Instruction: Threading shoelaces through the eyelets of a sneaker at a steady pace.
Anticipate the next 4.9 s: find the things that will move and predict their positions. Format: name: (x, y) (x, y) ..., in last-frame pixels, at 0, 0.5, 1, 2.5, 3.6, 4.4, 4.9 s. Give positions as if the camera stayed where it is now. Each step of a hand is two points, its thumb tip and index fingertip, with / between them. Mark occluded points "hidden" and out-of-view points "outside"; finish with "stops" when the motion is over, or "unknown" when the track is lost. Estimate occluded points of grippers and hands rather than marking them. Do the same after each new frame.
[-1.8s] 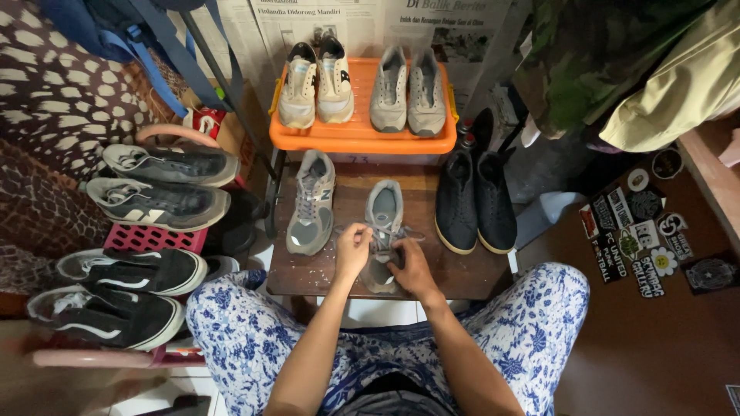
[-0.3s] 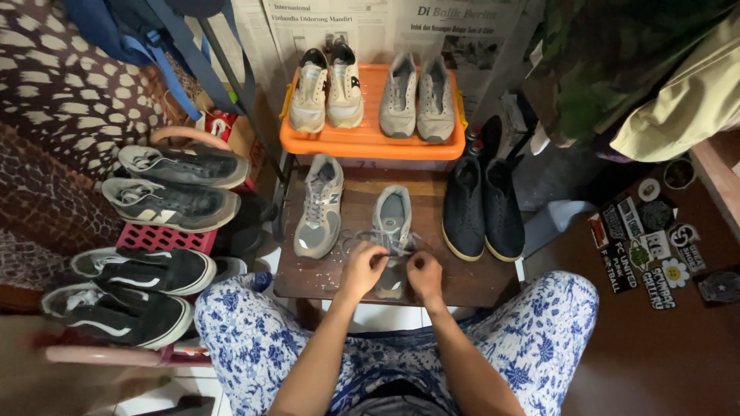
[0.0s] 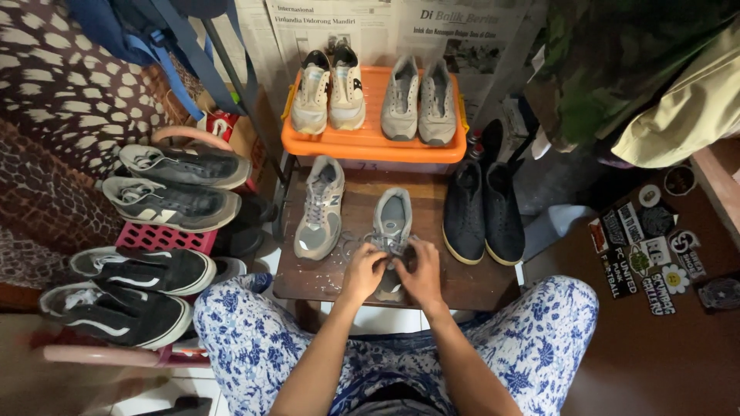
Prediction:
grey shoelace: (391, 248) (406, 250) (396, 249) (399, 246) (403, 243) (401, 245) (399, 249)
left hand: (385, 261)/(386, 257) (386, 261)/(388, 258) (384, 264)/(385, 260) (387, 263)/(389, 257) (402, 265)/(395, 262) (392, 257)/(390, 255) (403, 262)/(398, 264)
right hand: (396, 261)/(407, 240) (422, 264)/(429, 252) (390, 259)/(392, 248) (416, 246)/(416, 248) (425, 237)/(418, 250) (429, 239)/(421, 240) (422, 240)/(415, 248)

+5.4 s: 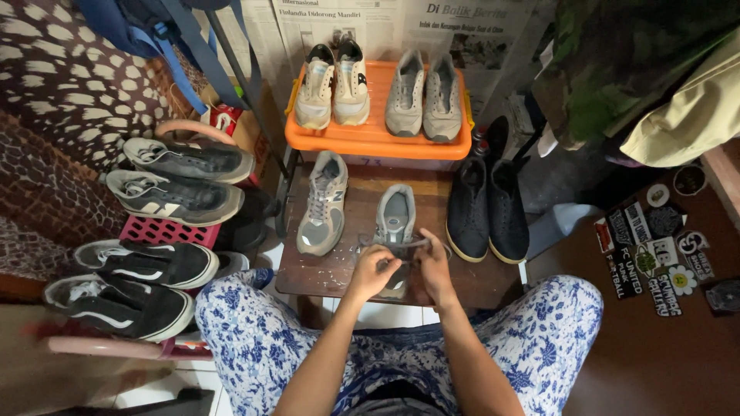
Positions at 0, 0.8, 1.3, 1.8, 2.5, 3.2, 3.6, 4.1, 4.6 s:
grey shoelace: (405, 245) (396, 250) stops
left hand: (402, 261)/(395, 262) (392, 252)/(389, 255) (396, 253)/(389, 257) (370, 242)/(373, 245) (389, 261)/(390, 259) (375, 241)/(380, 251) (387, 246)/(387, 253) (378, 242)/(381, 253) (377, 244)/(385, 249)
right hand: (419, 252)/(423, 228) (396, 257)/(394, 252) (402, 252)/(402, 248) (397, 253)/(401, 251) (412, 249)/(417, 252) (399, 251)/(408, 253) (391, 260)/(398, 248) (397, 259)/(401, 256) (406, 250)/(410, 251)

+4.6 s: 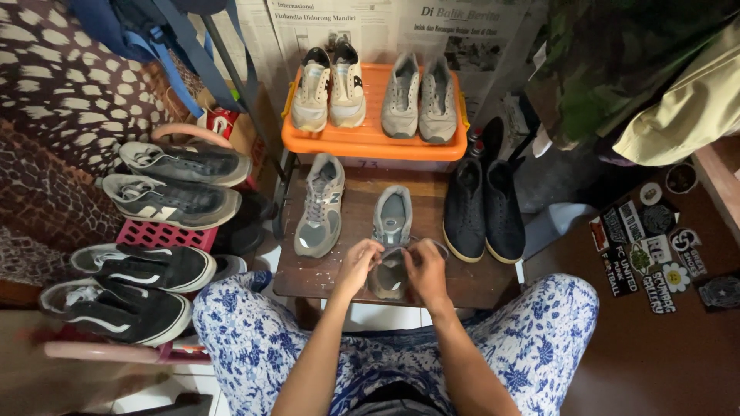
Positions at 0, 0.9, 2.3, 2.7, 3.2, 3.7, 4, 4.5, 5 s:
left hand: (375, 245)/(383, 250) (390, 261)/(391, 265) (375, 258)/(375, 255) (395, 257)/(389, 259) (379, 243)/(380, 253) (374, 242)/(377, 248) (368, 242)/(371, 250) (386, 249)/(384, 239) (386, 246)/(387, 258)
right hand: (404, 251)/(409, 251) (420, 248)/(421, 262) (404, 252)/(408, 257) (395, 257)/(397, 259) (397, 257)/(401, 257) (412, 247)/(413, 246) (415, 248)/(420, 248) (409, 253)/(414, 254) (403, 256)/(408, 253)

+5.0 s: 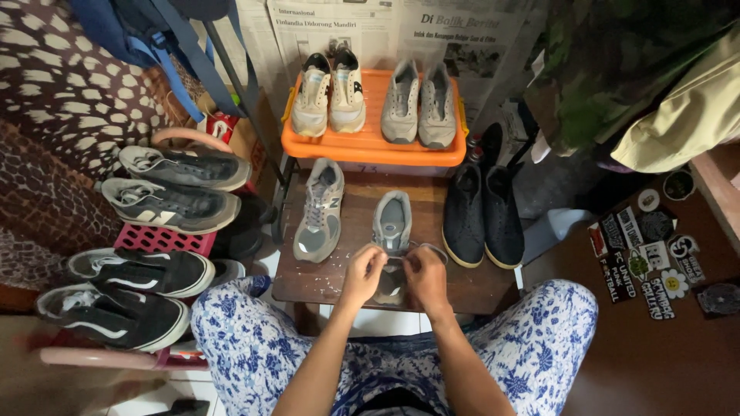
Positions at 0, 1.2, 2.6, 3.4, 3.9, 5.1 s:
left hand: (386, 251)/(386, 263) (362, 241)/(363, 251) (385, 255)/(377, 239) (388, 259)/(377, 248) (391, 260)/(394, 256) (385, 263)/(384, 261)
right hand: (402, 261)/(407, 258) (422, 249)/(426, 252) (409, 255)/(410, 252) (412, 265)/(409, 258) (408, 266)/(407, 259) (396, 264)/(403, 258)

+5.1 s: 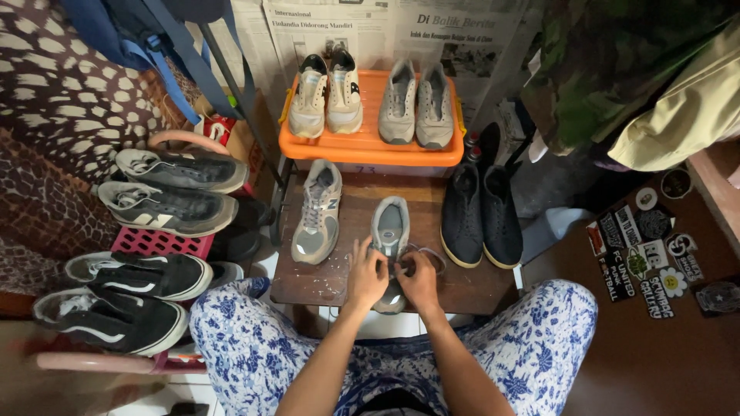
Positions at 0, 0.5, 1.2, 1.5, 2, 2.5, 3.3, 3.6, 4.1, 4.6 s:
grey shoelace: (394, 262) (384, 261) (382, 265) (384, 267) (382, 263) (380, 262) (381, 267) (381, 267) (378, 267) (385, 272)
left hand: (383, 264)/(383, 262) (352, 245)/(355, 243) (357, 252)/(361, 249) (371, 277)/(371, 269) (361, 260)/(360, 266) (339, 247)/(340, 255) (367, 271)/(367, 270) (357, 257)/(360, 264) (343, 246)/(338, 254) (372, 279)/(370, 273)

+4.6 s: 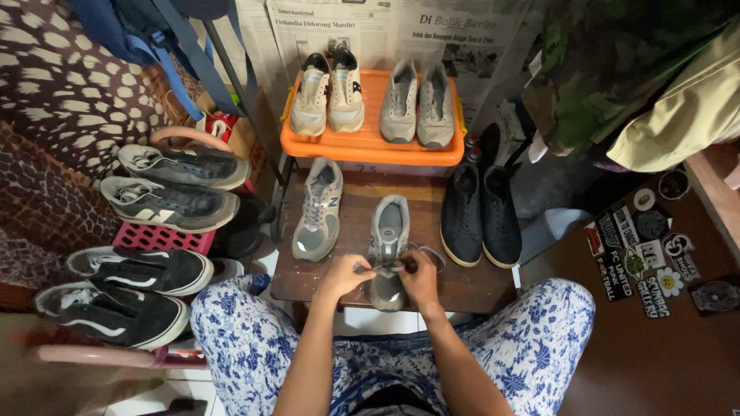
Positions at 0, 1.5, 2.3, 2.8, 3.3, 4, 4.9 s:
left hand: (373, 276)/(371, 269) (373, 267)/(370, 268) (369, 259)/(365, 264) (369, 249)/(381, 254) (368, 250)/(383, 250) (380, 271)/(378, 251) (382, 269)/(378, 253)
right hand: (396, 263)/(400, 258) (384, 278)/(395, 239) (385, 278)/(396, 239) (388, 270)/(396, 243) (375, 277)/(373, 260) (375, 277)/(374, 259) (393, 269)/(385, 260)

